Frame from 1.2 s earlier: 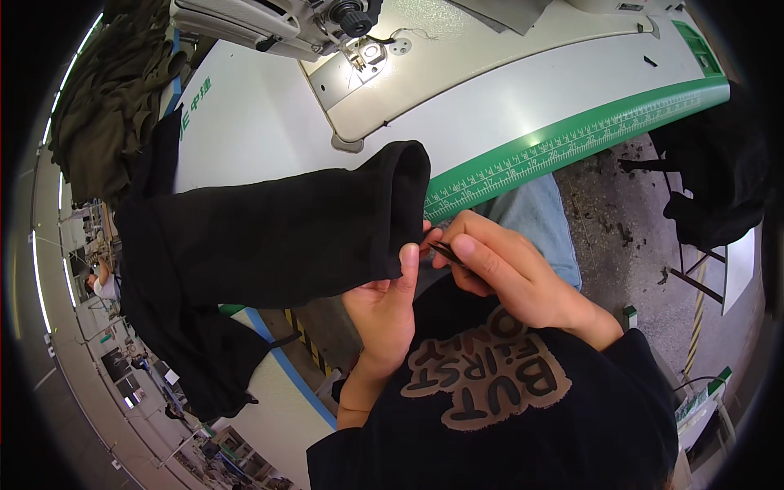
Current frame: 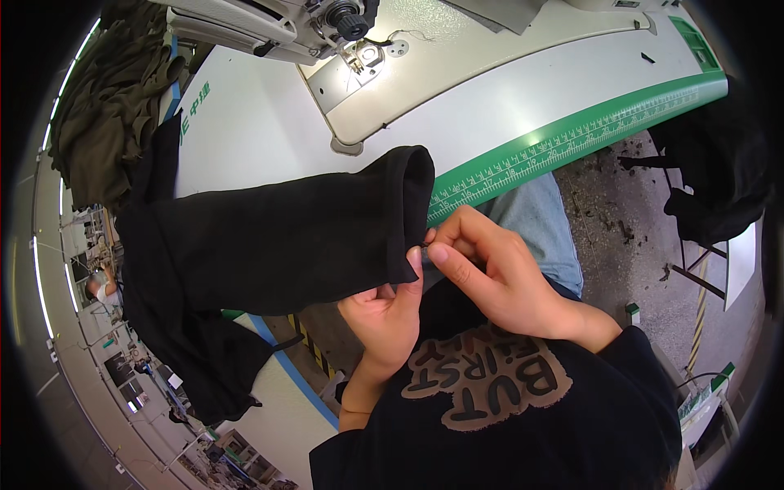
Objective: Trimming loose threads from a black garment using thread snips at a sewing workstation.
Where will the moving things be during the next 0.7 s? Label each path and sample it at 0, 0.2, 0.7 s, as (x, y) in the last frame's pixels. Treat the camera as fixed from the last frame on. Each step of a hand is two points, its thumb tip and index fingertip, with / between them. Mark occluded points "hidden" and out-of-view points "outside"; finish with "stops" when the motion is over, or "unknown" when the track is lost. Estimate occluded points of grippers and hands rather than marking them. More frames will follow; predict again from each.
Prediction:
black thread snips: (456, 255) (457, 253) (473, 245)
left hand: (418, 255)/(405, 227) (419, 254)/(404, 224) (412, 254)/(381, 219)
right hand: (437, 251)/(446, 255) (435, 251)/(445, 254) (432, 247)/(434, 220)

